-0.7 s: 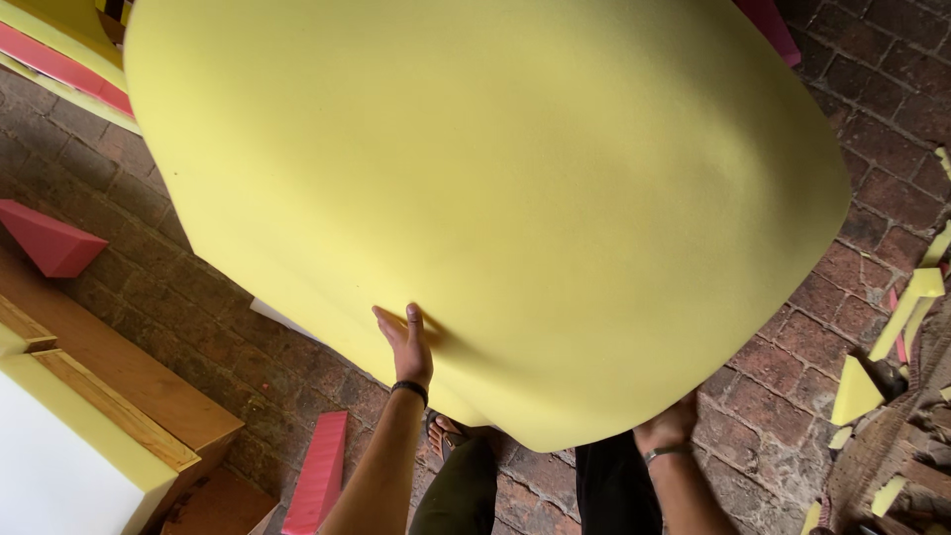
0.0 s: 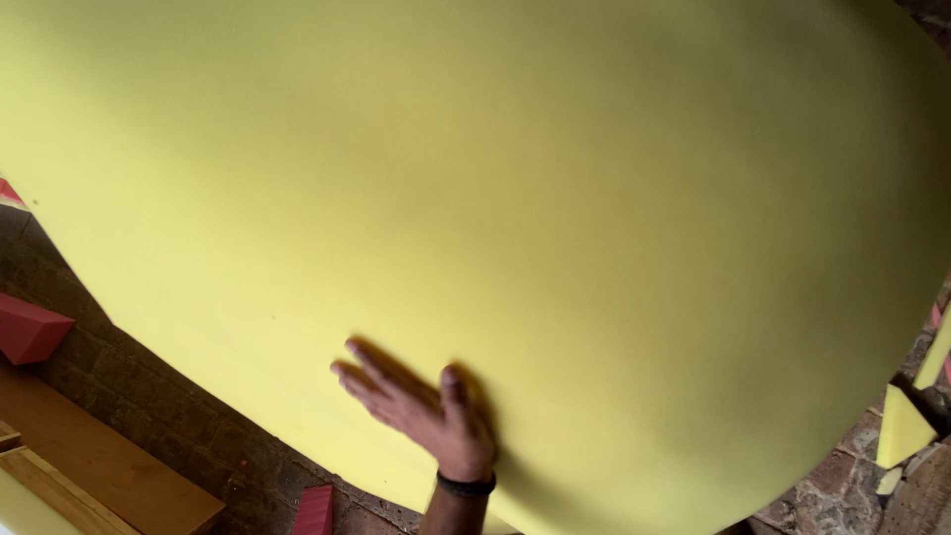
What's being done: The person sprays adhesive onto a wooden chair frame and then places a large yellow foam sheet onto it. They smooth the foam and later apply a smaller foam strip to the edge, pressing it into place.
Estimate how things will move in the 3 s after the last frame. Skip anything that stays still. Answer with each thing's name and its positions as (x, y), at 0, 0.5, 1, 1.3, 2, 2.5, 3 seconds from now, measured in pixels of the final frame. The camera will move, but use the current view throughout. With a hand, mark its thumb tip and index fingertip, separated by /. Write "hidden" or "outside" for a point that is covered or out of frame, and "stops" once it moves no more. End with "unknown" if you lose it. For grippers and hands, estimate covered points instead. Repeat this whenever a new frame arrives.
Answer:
large yellow foam sheet: (498, 223) outside outside (629, 1) (576, 32) outside outside
left hand: (447, 366)/(354, 342) outside (508, 153)/(448, 113) (431, 137)/(376, 166) (496, 263)/(507, 273) (421, 75)/(438, 95) outside
right hand: (678, 324)/(641, 302) (900, 126)/(949, 98) (941, 49)/(913, 74) outside outside outside outside

